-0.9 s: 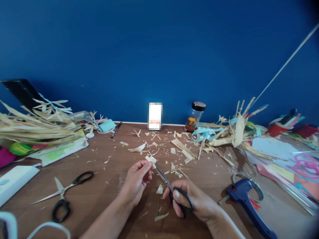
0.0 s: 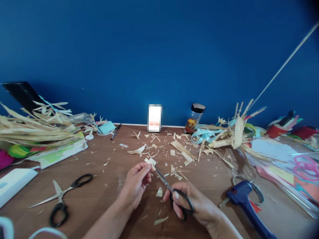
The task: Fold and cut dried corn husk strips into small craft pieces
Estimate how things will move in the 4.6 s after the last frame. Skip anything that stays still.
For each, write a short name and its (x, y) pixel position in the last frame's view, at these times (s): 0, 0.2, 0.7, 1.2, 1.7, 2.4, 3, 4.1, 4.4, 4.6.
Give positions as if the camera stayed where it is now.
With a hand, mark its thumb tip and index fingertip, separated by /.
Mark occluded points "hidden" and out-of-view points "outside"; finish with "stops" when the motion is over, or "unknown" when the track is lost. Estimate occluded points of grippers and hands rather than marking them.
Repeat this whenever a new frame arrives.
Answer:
black-handled scissors: (171, 190) (171, 190) (171, 190) (171, 190) (181, 176) (178, 170) (178, 165) stops
long tapered corn husk: (148, 162) (148, 162) (148, 162) (148, 161) (144, 162) (132, 179) (137, 174) stops
small narrow corn husk strip: hidden hidden hidden hidden (152, 162) (156, 171) (158, 169) (162, 169) stops
left hand: (152, 165)/(150, 169) (152, 165)/(150, 169) (152, 165)/(151, 170) (152, 165)/(151, 169) (151, 164)/(148, 166) (156, 169)/(153, 163) (159, 171)/(158, 162) (162, 173)/(163, 170) stops
right hand: (174, 193)/(165, 201) (173, 193)/(165, 201) (174, 192)/(167, 202) (171, 193)/(167, 203) (180, 189)/(184, 177) (182, 179)/(185, 168) (183, 173)/(182, 169) (185, 170)/(186, 169) (186, 171)/(182, 170) (185, 167)/(181, 164)

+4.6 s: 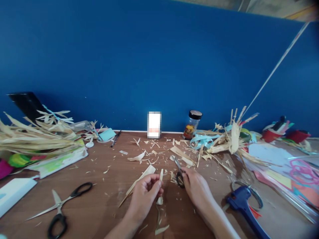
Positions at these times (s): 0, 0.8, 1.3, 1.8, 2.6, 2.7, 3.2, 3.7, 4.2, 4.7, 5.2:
small narrow corn husk strip: (161, 176) (167, 180) (165, 185) (164, 185) (168, 181) (166, 182) (165, 184) (166, 182) (166, 181) (161, 176) (161, 179)
left hand: (162, 180)/(163, 179) (166, 184)/(168, 182) (166, 184)/(166, 182) (164, 183)/(164, 188) (161, 179)/(160, 175) (163, 181)/(162, 177) (165, 184)/(165, 183) (166, 186)/(167, 184) (165, 183)/(165, 189) (161, 179)/(162, 175) (162, 179)/(163, 184)
right hand: (185, 174)/(180, 171) (168, 178)/(166, 179) (168, 178)/(166, 182) (168, 179)/(168, 187) (170, 176)/(170, 180) (168, 179)/(169, 181) (167, 180)/(168, 182) (169, 175)/(166, 176) (170, 174)/(170, 179) (165, 181)/(166, 187) (163, 185)/(164, 194)

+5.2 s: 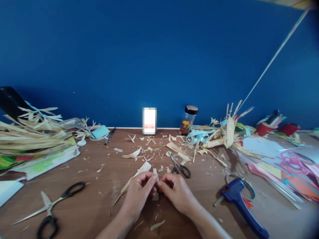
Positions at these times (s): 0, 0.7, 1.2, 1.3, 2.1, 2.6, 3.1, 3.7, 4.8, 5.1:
small narrow corn husk strip: (156, 175) (162, 186) (161, 177) (161, 177) (159, 185) (160, 188) (161, 190) (162, 189) (162, 184) (159, 179)
left hand: (157, 176)/(158, 181) (163, 182)/(161, 192) (163, 182)/(163, 185) (162, 182)/(163, 185) (160, 179)/(160, 178) (159, 179)/(159, 183) stops
right hand: (159, 182)/(160, 190) (162, 175)/(161, 177) (165, 171)/(163, 175) (164, 172)/(163, 174) (162, 176)/(160, 180) (162, 176)/(162, 180) (161, 179)/(161, 179) (162, 181)/(162, 184) (164, 174)/(164, 179) (164, 173)/(164, 171)

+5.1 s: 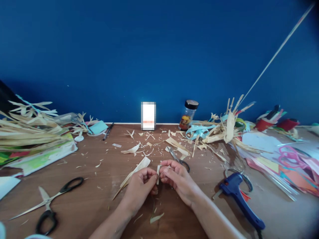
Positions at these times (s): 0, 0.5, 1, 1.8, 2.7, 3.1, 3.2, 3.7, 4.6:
right hand: (164, 168)/(163, 166) (161, 173)/(161, 170) (161, 173)/(164, 165) (163, 168)/(162, 170) (164, 166)/(160, 170) (160, 171)/(160, 172) (161, 171)/(161, 173) stops

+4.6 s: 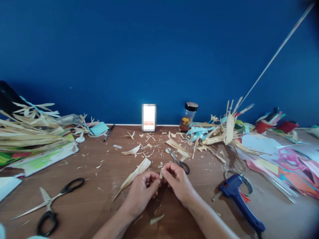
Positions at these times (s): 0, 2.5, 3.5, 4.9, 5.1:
long tapered corn husk: (133, 175) (141, 162) (141, 156) stops
short wide corn husk piece: (183, 153) (183, 153) (171, 157) (160, 171) (159, 171)
left hand: (163, 180)/(162, 182) (143, 162)/(141, 154) (153, 169)/(156, 164) (154, 169)/(155, 173) (153, 169)/(154, 174)
right hand: (163, 170)/(163, 174) (164, 173)/(159, 172) (172, 156)/(170, 152) (161, 170)/(164, 163) (164, 169)/(166, 163)

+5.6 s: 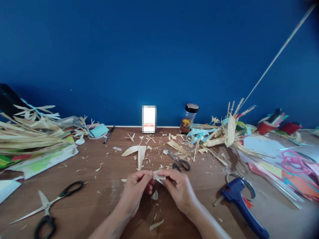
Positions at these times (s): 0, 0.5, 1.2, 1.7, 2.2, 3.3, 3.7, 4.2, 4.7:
short wide corn husk piece: (158, 175) (158, 172) (158, 176) (160, 177) (157, 181) (164, 173) (158, 171) stops
left hand: (152, 171)/(155, 175) (155, 178)/(158, 176) (157, 178)/(154, 165) (156, 178)/(156, 166) (154, 175)/(155, 164) (158, 181)/(164, 176) (154, 175)/(155, 173) (157, 177)/(157, 175) (156, 176)/(154, 176)
right hand: (164, 180)/(157, 175) (163, 176)/(160, 175) (162, 177)/(165, 172) (163, 178)/(166, 171) (162, 180)/(165, 173) (165, 173)/(172, 170) (162, 179)/(161, 170) (163, 175)/(162, 174) (163, 173)/(165, 174)

